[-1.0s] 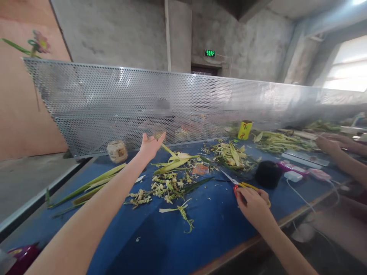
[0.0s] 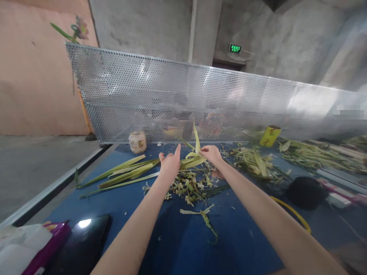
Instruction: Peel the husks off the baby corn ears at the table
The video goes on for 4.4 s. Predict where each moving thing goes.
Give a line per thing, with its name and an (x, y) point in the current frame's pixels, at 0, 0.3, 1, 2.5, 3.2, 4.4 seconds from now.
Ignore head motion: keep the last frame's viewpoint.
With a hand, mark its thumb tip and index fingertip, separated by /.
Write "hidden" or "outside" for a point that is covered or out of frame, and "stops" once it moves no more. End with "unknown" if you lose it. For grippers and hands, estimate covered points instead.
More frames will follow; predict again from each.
baby corn ear in green husk: (193, 160) (192, 166) (191, 169) (193, 169) (194, 168) (190, 168)
left hand: (178, 163)/(178, 145) (182, 169)/(179, 148) (177, 178)/(173, 159) (180, 185)/(177, 164) (177, 186)/(170, 162) (172, 180)/(166, 162)
right hand: (200, 152)/(200, 153) (197, 156)/(198, 157) (198, 156)/(199, 157) (199, 155)/(201, 158) (203, 151)/(204, 152) (210, 152)/(208, 153)

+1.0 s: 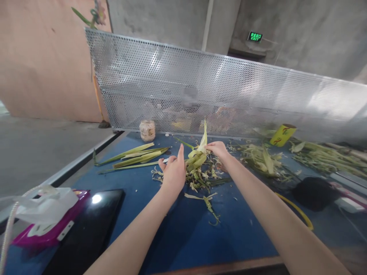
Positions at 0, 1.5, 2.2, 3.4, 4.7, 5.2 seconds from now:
red and yellow scissors: (288, 205) (288, 205) (288, 205) (288, 205) outside outside
baby corn ear in green husk: (197, 159) (198, 159) (199, 159) (195, 158) (203, 141) (241, 162)
left hand: (183, 164)/(181, 146) (186, 171)/(184, 152) (183, 171)/(177, 150) (179, 166)/(174, 149) (201, 134)/(185, 121) (236, 148)/(226, 136)
right hand: (204, 147)/(205, 148) (206, 147)/(207, 149) (210, 143)/(211, 144) (217, 144)/(214, 145) (289, 182)/(289, 202) (303, 187)/(277, 208)

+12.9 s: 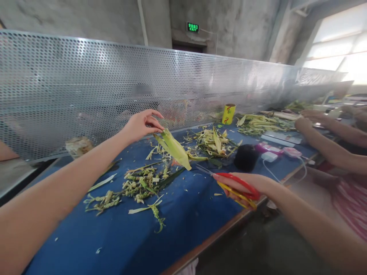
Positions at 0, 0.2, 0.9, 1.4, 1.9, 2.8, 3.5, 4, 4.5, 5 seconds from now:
red and yellow scissors: (225, 183) (217, 179) (208, 172) (210, 171) (211, 182) (223, 186) stops
baby corn ear in green husk: (175, 150) (174, 149) (177, 144) (177, 138) (166, 141) (133, 123) (116, 135) (150, 144) (156, 152) (159, 150)
left hand: (162, 131)/(164, 119) (158, 131)/(160, 120) (170, 124)/(172, 117) (172, 121)/(170, 110) (160, 124)/(155, 116) (119, 96)/(104, 87) (100, 112)/(83, 108) (148, 125)/(139, 120) (155, 136)/(154, 120) (151, 135)/(157, 119)
right hand: (212, 175)/(227, 195) (209, 188)/(224, 183) (204, 173)/(210, 171) (209, 173)/(216, 173) (203, 172)/(203, 169) (179, 157)/(177, 153) (220, 127)/(219, 127) (162, 148)/(163, 140) (163, 147)/(163, 144) (166, 148)/(164, 144)

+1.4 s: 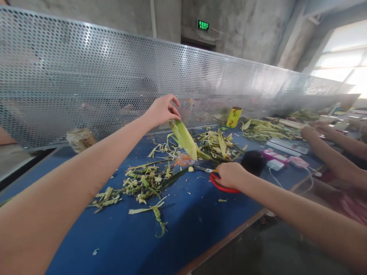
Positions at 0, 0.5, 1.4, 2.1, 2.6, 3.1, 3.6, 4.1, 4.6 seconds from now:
red and yellow scissors: (216, 176) (218, 187) (230, 192) stops
baby corn ear in green husk: (185, 138) (174, 141) (142, 118) (124, 130) (158, 142) (163, 151) (166, 149) (170, 153) (188, 147)
left hand: (182, 120)/(180, 108) (169, 122)/(165, 113) (130, 89)/(116, 78) (109, 104)/(91, 98) (157, 123)/(149, 117) (164, 134)/(164, 118) (160, 133)/(167, 117) (170, 150)/(165, 126) (160, 186)/(175, 166)
right hand: (214, 178)/(222, 178) (209, 175)/(208, 173) (184, 158)/(182, 153) (230, 131)/(228, 130) (168, 147)/(170, 139) (169, 147)/(169, 143) (173, 147)/(170, 143) (175, 144)/(172, 139) (197, 135)/(195, 134)

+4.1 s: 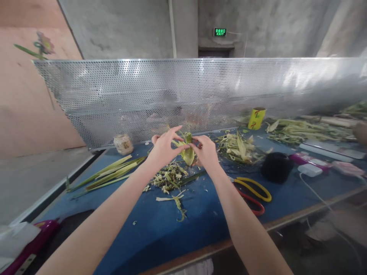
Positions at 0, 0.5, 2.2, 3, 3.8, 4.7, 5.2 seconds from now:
baby corn ear in green husk: (188, 151) (203, 146) (206, 144) (200, 146) (190, 146) (202, 145) (211, 141)
left hand: (188, 148)/(184, 128) (180, 177)/(192, 161) unknown
right hand: (192, 144)/(190, 139) (212, 136)/(210, 135) (212, 138)/(211, 135) (202, 141)/(202, 140) (203, 141)/(205, 142) (211, 137)/(212, 140) (220, 134)/(219, 139)

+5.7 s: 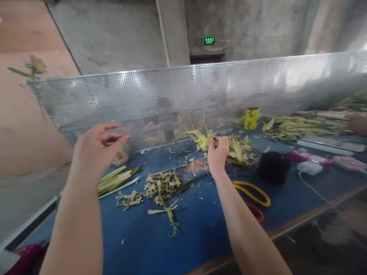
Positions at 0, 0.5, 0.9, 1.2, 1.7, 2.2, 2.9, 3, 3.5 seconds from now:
baby corn ear in green husk: (205, 142) (203, 146) (202, 146) (202, 147) (202, 147) (200, 147) stops
thin pale plant stem: (170, 170) (170, 170) (174, 170) (168, 154) (145, 151) (143, 162) (148, 163) (148, 167) (148, 167)

